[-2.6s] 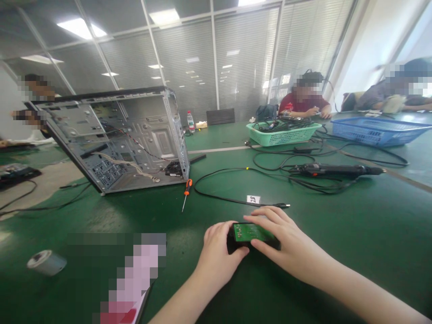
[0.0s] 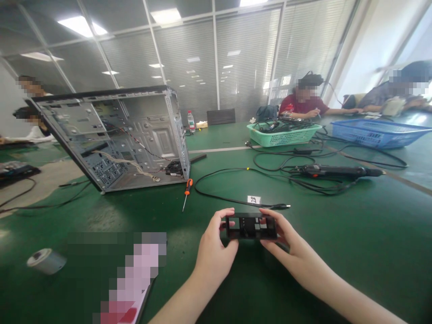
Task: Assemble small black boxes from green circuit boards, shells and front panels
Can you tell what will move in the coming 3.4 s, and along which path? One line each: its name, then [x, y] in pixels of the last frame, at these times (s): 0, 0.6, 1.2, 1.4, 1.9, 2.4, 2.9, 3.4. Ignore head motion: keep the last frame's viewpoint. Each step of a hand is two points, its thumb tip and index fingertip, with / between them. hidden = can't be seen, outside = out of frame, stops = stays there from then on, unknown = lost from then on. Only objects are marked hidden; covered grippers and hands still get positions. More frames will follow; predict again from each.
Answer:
black plastic box shell: [250, 227] [254, 222] [256, 230] [256, 228] [256, 228] [256, 227] [259, 229] [250, 232]
left hand: [232, 238]/[234, 214] [242, 230]/[230, 208] [238, 224]/[237, 218] [235, 225]/[239, 217] [234, 229]/[242, 221] [239, 232]/[239, 216] [239, 223]/[234, 240] [240, 230]/[235, 213]
right hand: [264, 237]/[260, 212] [270, 222]/[268, 206] [273, 212]/[270, 241] [280, 214]/[277, 252] [275, 213]/[270, 243] [275, 215]/[271, 240] [276, 215]/[270, 247] [270, 244]/[263, 217]

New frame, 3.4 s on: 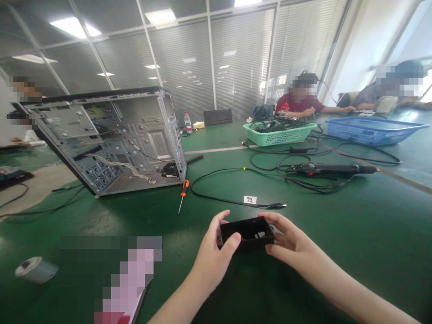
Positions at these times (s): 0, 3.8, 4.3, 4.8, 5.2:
left hand: [234, 232]/[230, 214] [225, 243]/[232, 221] [225, 242]/[232, 221] [240, 252]/[236, 218] [232, 238]/[227, 214]

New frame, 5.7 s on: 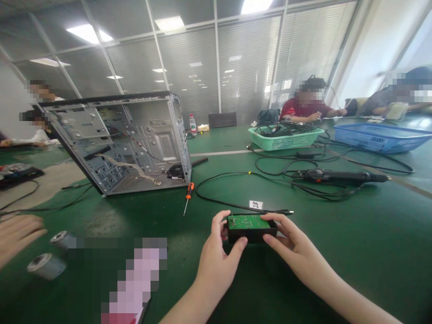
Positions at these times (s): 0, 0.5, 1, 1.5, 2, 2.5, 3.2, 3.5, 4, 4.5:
black plastic box shell: [251, 229] [260, 234] [259, 240] [259, 245] [255, 239] [255, 239] [257, 230] [263, 229] [252, 243] [255, 245]
green circuit board: [248, 222] hidden hidden hidden hidden [253, 244] stops
left hand: [240, 240]/[228, 213] [243, 239]/[236, 220] [230, 222]/[240, 234] [227, 223]/[242, 253] [236, 229]/[233, 219] [237, 254]/[242, 232] [231, 239]/[240, 218] [232, 238]/[246, 220] [239, 233]/[241, 230] [254, 265]/[241, 241]
right hand: [265, 234]/[261, 220] [267, 222]/[268, 230] [268, 230]/[271, 251] [269, 234]/[272, 260] [263, 229]/[264, 231] [268, 242]/[261, 219] [284, 243]/[266, 228] [281, 240]/[275, 236] [262, 239]/[259, 235] [268, 237]/[263, 237]

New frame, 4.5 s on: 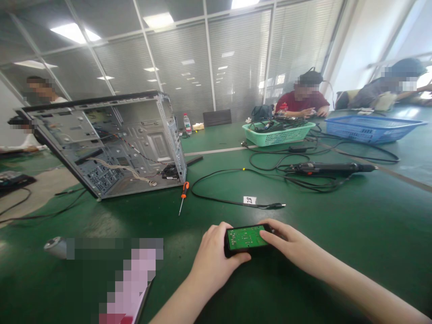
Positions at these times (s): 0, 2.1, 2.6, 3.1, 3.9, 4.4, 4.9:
black plastic box shell: [248, 239] [252, 243] [242, 228] [241, 233] [252, 232] [249, 232] [259, 231]
left hand: [247, 258]/[235, 237] [248, 260]/[237, 238] [236, 228]/[233, 225] unknown

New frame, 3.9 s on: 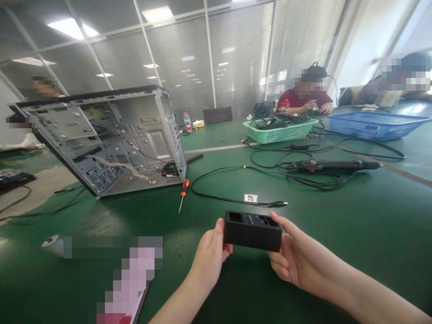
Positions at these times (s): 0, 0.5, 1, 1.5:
left hand: [221, 216]/[230, 252] [224, 220]/[233, 230] [234, 236]/[238, 222] [240, 245]/[233, 218]
right hand: [266, 216]/[273, 245] [266, 225]/[256, 226] [279, 240]/[270, 220] [272, 235]/[271, 228]

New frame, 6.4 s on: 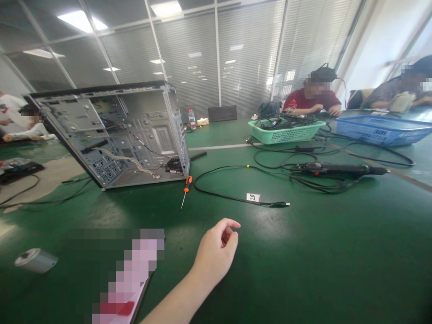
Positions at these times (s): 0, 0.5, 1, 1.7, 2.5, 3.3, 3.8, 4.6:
black box with green circuit board: hidden hidden [303, 221] [250, 226] [251, 227] [252, 230] [252, 236] [261, 233]
left hand: [236, 233]/[241, 230] [236, 234]/[241, 231] [236, 232]/[238, 220] [234, 224]/[228, 208] [229, 219]/[235, 237] [224, 211]/[236, 235] [218, 213]/[225, 254] [247, 239]/[243, 219]

